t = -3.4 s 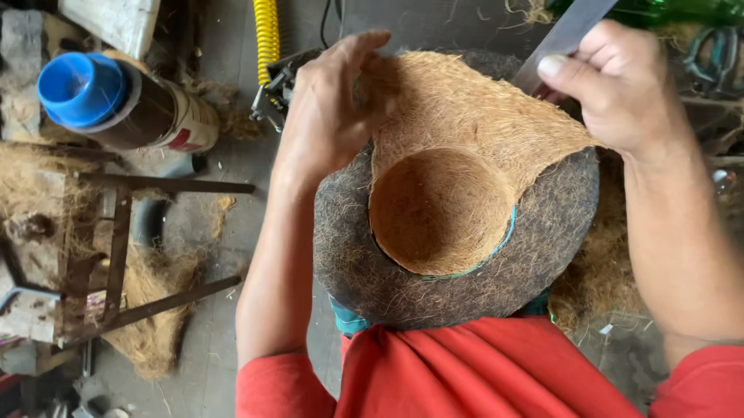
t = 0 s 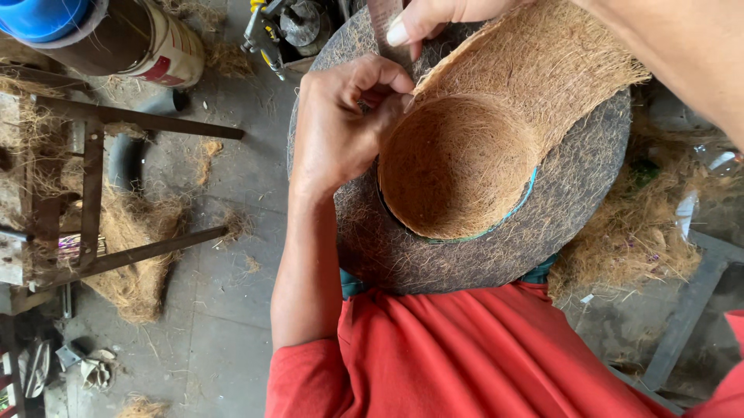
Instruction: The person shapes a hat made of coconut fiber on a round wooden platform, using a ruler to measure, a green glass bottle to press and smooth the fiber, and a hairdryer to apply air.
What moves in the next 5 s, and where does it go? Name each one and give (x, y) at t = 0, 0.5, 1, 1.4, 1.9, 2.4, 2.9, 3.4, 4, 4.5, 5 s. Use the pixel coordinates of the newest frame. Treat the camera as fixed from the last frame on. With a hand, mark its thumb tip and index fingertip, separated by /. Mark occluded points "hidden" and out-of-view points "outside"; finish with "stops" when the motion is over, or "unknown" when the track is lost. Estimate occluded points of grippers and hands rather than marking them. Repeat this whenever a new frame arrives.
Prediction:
coconut fiber cap: (488, 122) (482, 111) (489, 127) (481, 122) (475, 115) (476, 113) (469, 113) (479, 113) (467, 118) (488, 111) (501, 115)
metal ruler: hidden hidden (391, 10) outside outside outside outside outside outside outside outside
left hand: (401, 98)/(407, 100) (409, 75)/(404, 71) (409, 130)/(413, 123) (408, 134)/(415, 120) (377, 133)/(391, 107) (391, 112)/(376, 106) (390, 110)/(381, 107) (391, 121)/(395, 122) (381, 134)/(380, 110) (416, 106)/(394, 94) (419, 108)/(434, 86)

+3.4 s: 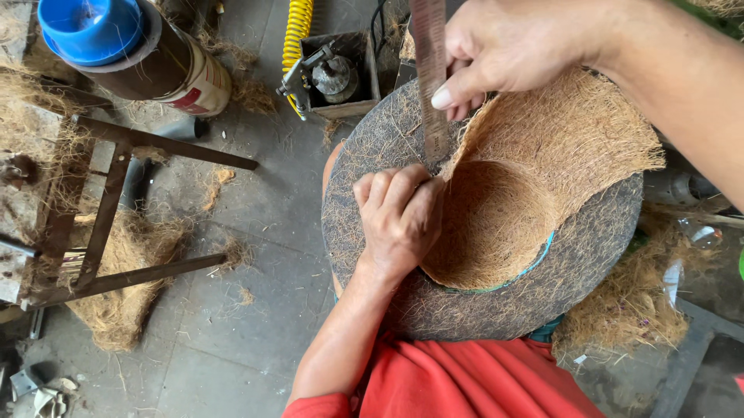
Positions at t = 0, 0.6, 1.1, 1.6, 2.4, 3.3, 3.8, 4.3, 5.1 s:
coconut fiber cap: (517, 183) (509, 188) (523, 181) (537, 187) (553, 189) (557, 186) (553, 203) (576, 212) (530, 147)
metal ruler: (431, 70) (483, 73) (472, 58) (488, 50) (520, 77) (681, 67) (678, 101) (685, 123) outside
left hand: (437, 182)/(439, 182) (426, 192)/(427, 171) (458, 170)/(438, 157) (460, 172)/(478, 155) (479, 180)/(485, 164) (502, 176)/(526, 151) (592, 123)/(557, 148) (575, 156)/(554, 170) (631, 224)/(607, 202)
right hand: (439, 105)/(454, 117) (461, 152)/(457, 159) (469, 108)/(469, 120) (541, 3)/(508, 25) (520, 94)/(481, 106) (634, 100)/(665, 130) (641, 118)/(606, 126) (643, 129)/(634, 131) (699, 154)/(664, 149)

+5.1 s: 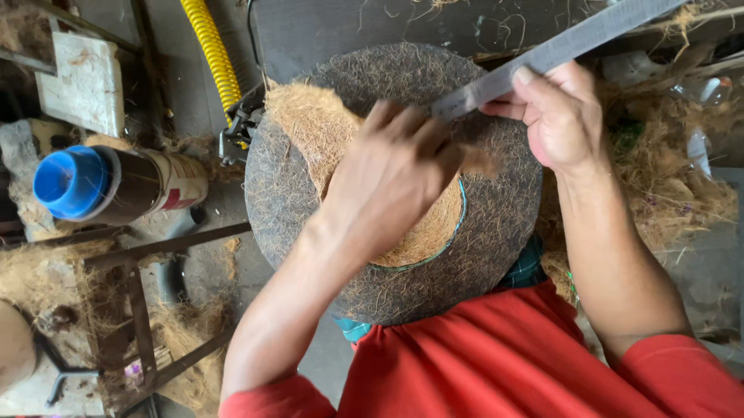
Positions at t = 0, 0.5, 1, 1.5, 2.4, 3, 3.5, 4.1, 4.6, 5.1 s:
coconut fiber cap: (349, 151) (381, 166) (393, 192) (350, 145) (339, 158) (379, 182) (383, 163) (372, 173) (376, 164) (380, 157)
metal ruler: (558, 52) (580, 67) (575, 71) (599, 86) (570, 112) (588, 68) (489, 10) (411, 1) outside outside
left hand: (470, 173)/(442, 163) (419, 197)/(412, 206) (398, 147)/(406, 150) (472, 126)/(472, 126) (415, 174)/(402, 188) (443, 117)/(471, 68) (305, 122)/(292, 135) (321, 141)/(310, 141) (318, 126)/(305, 111) (306, 121)/(291, 108)
right hand: (518, 74)/(494, 82) (491, 119)/(474, 117) (519, 110)/(542, 133) (496, 142)/(510, 164) (517, 139)/(509, 130) (552, 77)/(547, 98) (467, 34)/(494, 57) outside outside/(417, 10) (406, 12)/(416, 18)

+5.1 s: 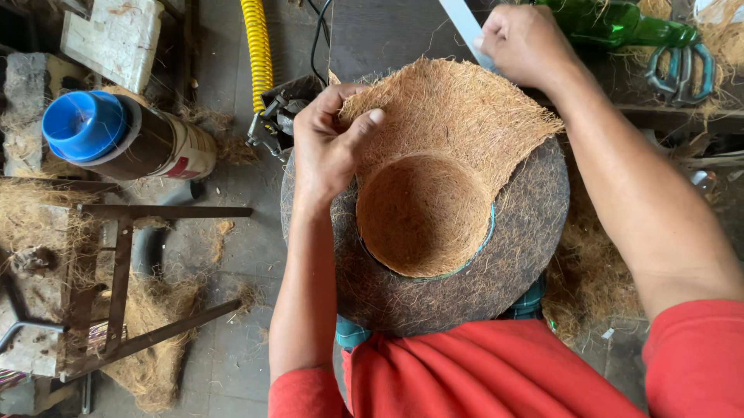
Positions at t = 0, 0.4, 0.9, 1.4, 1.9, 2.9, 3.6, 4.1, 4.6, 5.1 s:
coconut fiber cap: (442, 163) (431, 161) (421, 162) (409, 167) (412, 164) (423, 161) (420, 153) (447, 149) (462, 112) (429, 154)
metal ruler: (465, 26) (448, 44) stops
left hand: (381, 113)/(371, 98) (382, 119)/(367, 97) (369, 128)/(363, 129) (371, 143)/(363, 135) (365, 133)/(358, 128) (360, 167)/(349, 166) (355, 168)/(334, 157) (361, 189)/(348, 185) (363, 183)/(366, 145) (329, 201)/(350, 179)
right hand: (478, 42)/(486, 50) (474, 99)/(477, 51) (483, 139)/(526, 169) (467, 159)/(486, 167) (480, 160)/(497, 160) (489, 164)/(519, 131) (470, 179)/(505, 132) (497, 172)/(522, 128) (637, 135)/(587, 80) (524, 162)/(510, 156)

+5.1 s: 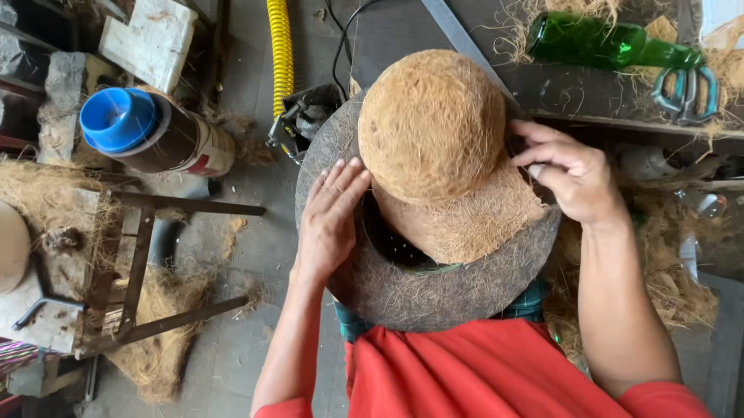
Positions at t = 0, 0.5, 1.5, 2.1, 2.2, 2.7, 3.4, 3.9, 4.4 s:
coconut fiber cap: (442, 157) (437, 132) (411, 109) (417, 111) (420, 109) (422, 123) (432, 129) (425, 151) (416, 99)
left hand: (345, 196)/(366, 176) (385, 167)/(351, 111) (367, 110)/(333, 65) (417, 89)/(367, 21) (420, 92)/(371, 23) (402, 102)/(357, 46) (378, 124)/(354, 70) (381, 189)/(332, 97) (409, 218)/(297, 171)
right hand: (531, 170)/(518, 164) (504, 143)/(518, 73) (493, 100)/(489, 62) (471, 119)/(482, 76) (459, 113)/(484, 57) (449, 111)/(476, 52) (458, 133)/(486, 22) (473, 109)/(480, 28) (497, 95)/(511, 58)

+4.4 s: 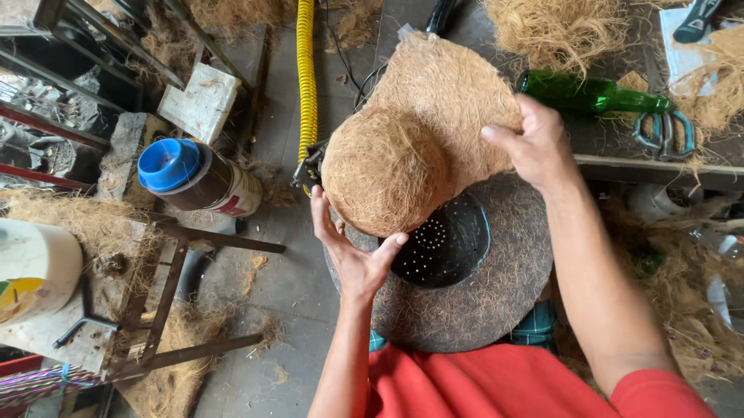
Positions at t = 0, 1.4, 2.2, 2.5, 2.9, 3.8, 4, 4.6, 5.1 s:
coconut fiber cap: (413, 139) (389, 114) (247, 75) (371, 97) (380, 97) (392, 58) (421, 37) (429, 58) (411, 88)
round dark hat mold: (439, 238) (434, 235) (516, 12) outside outside outside stops
metal ruler: (406, 33) (406, 33) (406, 33) (406, 33) (406, 33) (525, 22) outside (714, 26) (714, 26)
green glass bottle: (585, 94) (585, 94) (585, 94) (585, 94) (585, 94) (585, 94) (585, 94) (571, 91) (521, 121)
left hand: (410, 238)/(315, 198) (393, 198)/(294, 169) (294, 192)/(165, 189) (377, 178)/(285, 151) (389, 164)/(303, 138) (399, 132)/(308, 102) (425, 116)/(335, 76) (432, 110)/(365, 60) (415, 120)/(355, 75)
right hand: (480, 134)/(489, 106) (501, 170)/(509, 156) outside outside outside (558, 79)/(543, 76) outside (594, 116)/(587, 68) (544, 140)/(536, 96)

